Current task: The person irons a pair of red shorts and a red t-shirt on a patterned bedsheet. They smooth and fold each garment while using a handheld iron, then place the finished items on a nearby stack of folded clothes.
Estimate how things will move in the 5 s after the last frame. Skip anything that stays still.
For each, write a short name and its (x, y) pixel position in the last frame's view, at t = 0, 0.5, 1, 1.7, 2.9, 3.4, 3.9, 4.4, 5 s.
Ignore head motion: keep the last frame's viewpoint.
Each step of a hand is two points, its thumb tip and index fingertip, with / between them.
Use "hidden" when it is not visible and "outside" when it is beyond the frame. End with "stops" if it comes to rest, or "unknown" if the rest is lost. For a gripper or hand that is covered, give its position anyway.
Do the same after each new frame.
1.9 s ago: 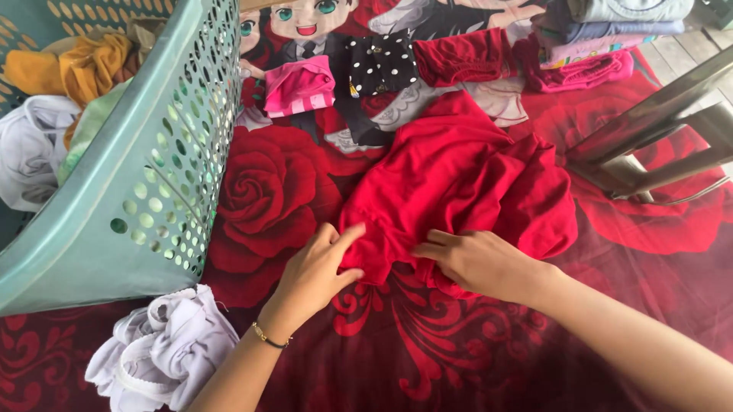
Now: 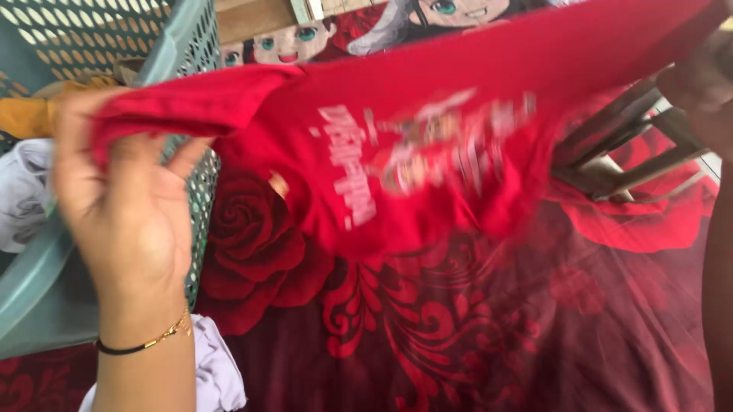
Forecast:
red t-shirt: (407, 143) (414, 213) (277, 127) (380, 235) stops
metal clothes iron: (624, 143) (624, 143) (624, 143) (624, 143) (624, 143) (604, 152) (429, 264) (383, 290) (407, 290)
left hand: (145, 132)/(140, 121) (211, 237)/(211, 224) (122, 242)/(115, 209) (291, 204)/(297, 195) (412, 215)/(412, 207) unknown

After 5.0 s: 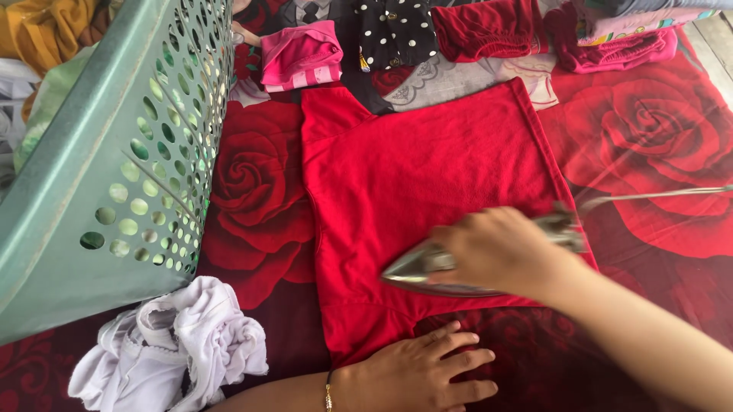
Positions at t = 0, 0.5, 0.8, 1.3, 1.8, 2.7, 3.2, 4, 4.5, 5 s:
metal clothes iron: (475, 263) (452, 247) (434, 243) (443, 227) (405, 216) (495, 199) (393, 188) (384, 171) (359, 156) (423, 143)
left hand: (464, 410)/(492, 387) (459, 404)/(499, 395) (461, 404)/(503, 398) (466, 410)/(504, 396) (464, 407)/(505, 397) (399, 280)/(412, 271) (317, 207)/(296, 167) (317, 210)/(289, 164) (318, 213)/(291, 164) (323, 205)/(296, 166)
right hand: (429, 284)/(439, 246) (408, 279)/(424, 242) (393, 263)/(413, 224) (400, 241)/(423, 210) (365, 227)/(389, 190) (435, 215)/(447, 183) (353, 202)/(377, 168) (352, 187)/(372, 152) (325, 169)/(348, 135) (404, 153)/(425, 123)

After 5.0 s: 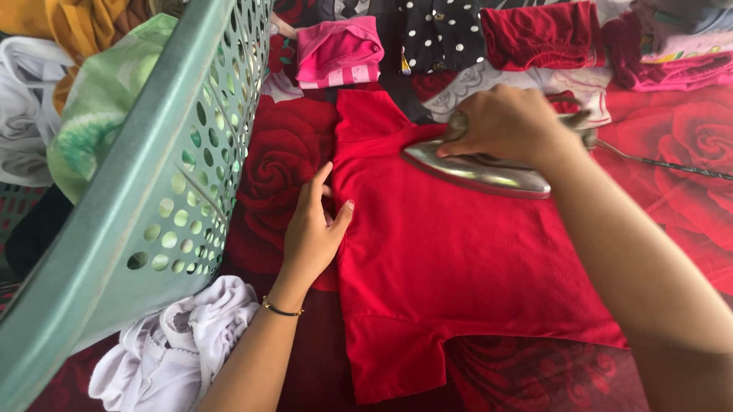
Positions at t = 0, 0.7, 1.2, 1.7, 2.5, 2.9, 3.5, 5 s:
metal clothes iron: (493, 160) (518, 150) (445, 138) (566, 150) (583, 184) (501, 194) (570, 223) (629, 295)
right hand: (443, 159)/(466, 127) (468, 155)/(484, 120) (406, 151)/(423, 120) (516, 142)/(532, 126) (528, 180)/(542, 161) (446, 205)/(460, 176) (509, 224)/(524, 199) (566, 293)/(572, 272)

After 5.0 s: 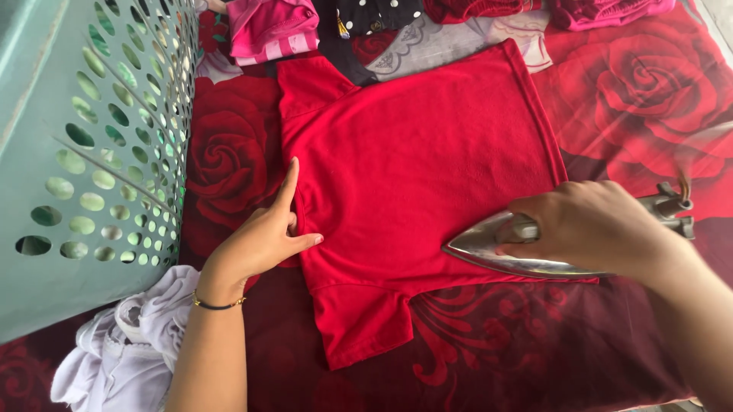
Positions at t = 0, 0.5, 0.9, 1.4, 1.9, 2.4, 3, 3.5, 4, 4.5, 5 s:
metal clothes iron: (555, 243) (459, 260) (521, 253) (429, 232) (380, 225) (467, 206) (394, 190) (466, 203) (406, 176) (443, 189) (355, 148)
left hand: (317, 242)/(285, 159) (312, 268)/(283, 173) (372, 306)/(356, 302) (377, 333)/(375, 318) (378, 334)/(369, 322) (388, 340)/(380, 323) (363, 323)/(357, 315) (328, 167)/(324, 166) (326, 174)/(325, 163) (270, 140)/(271, 145) (265, 144)/(254, 126)
right hand: (498, 248)/(507, 229) (412, 288)/(420, 243) (464, 268)/(481, 235) (393, 265)/(397, 218) (343, 244)/(358, 205) (465, 231)/(480, 194) (364, 211)/(384, 179) (447, 219)/(472, 191) (380, 193)/(402, 168) (432, 202)/(462, 178) (315, 156)/(342, 123)

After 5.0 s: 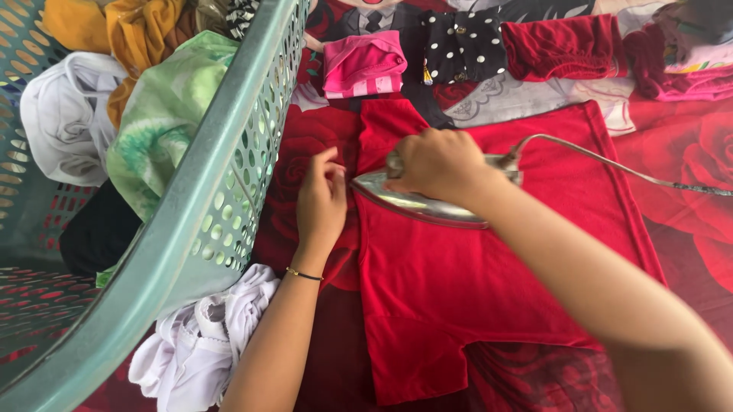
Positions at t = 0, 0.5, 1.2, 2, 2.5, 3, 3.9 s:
red t-shirt: (481, 246) (481, 246) (481, 246) (481, 246) (481, 246) (481, 246) (483, 206)
metal clothes iron: (435, 190) (473, 183) (574, 166) outside outside outside outside
left hand: (340, 171)/(332, 153) (338, 174)/(340, 145) (367, 186)/(365, 164) (362, 190)/(359, 164) (374, 262)/(397, 220) (362, 346)/(399, 308) (352, 271)/(345, 228)
right hand: (389, 190)/(417, 161) (422, 185)/(457, 161) (517, 156)/(545, 137) (691, 140)/(732, 146) outside unknown

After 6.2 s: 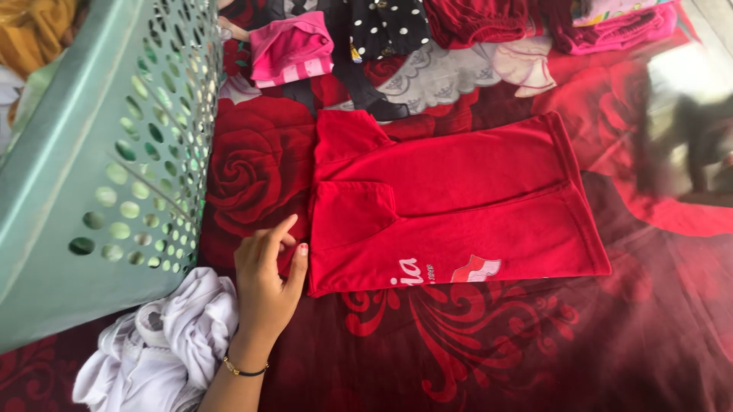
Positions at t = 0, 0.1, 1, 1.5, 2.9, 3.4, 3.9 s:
metal clothes iron: hidden hidden (571, 244) (466, 261) (372, 250) (369, 223) (394, 218)
left hand: (305, 248)/(294, 218) (307, 250)/(295, 218) (324, 279)/(306, 229) (317, 289)/(302, 224) (315, 286)/(246, 213) (315, 290)/(253, 215) (313, 290)/(259, 214)

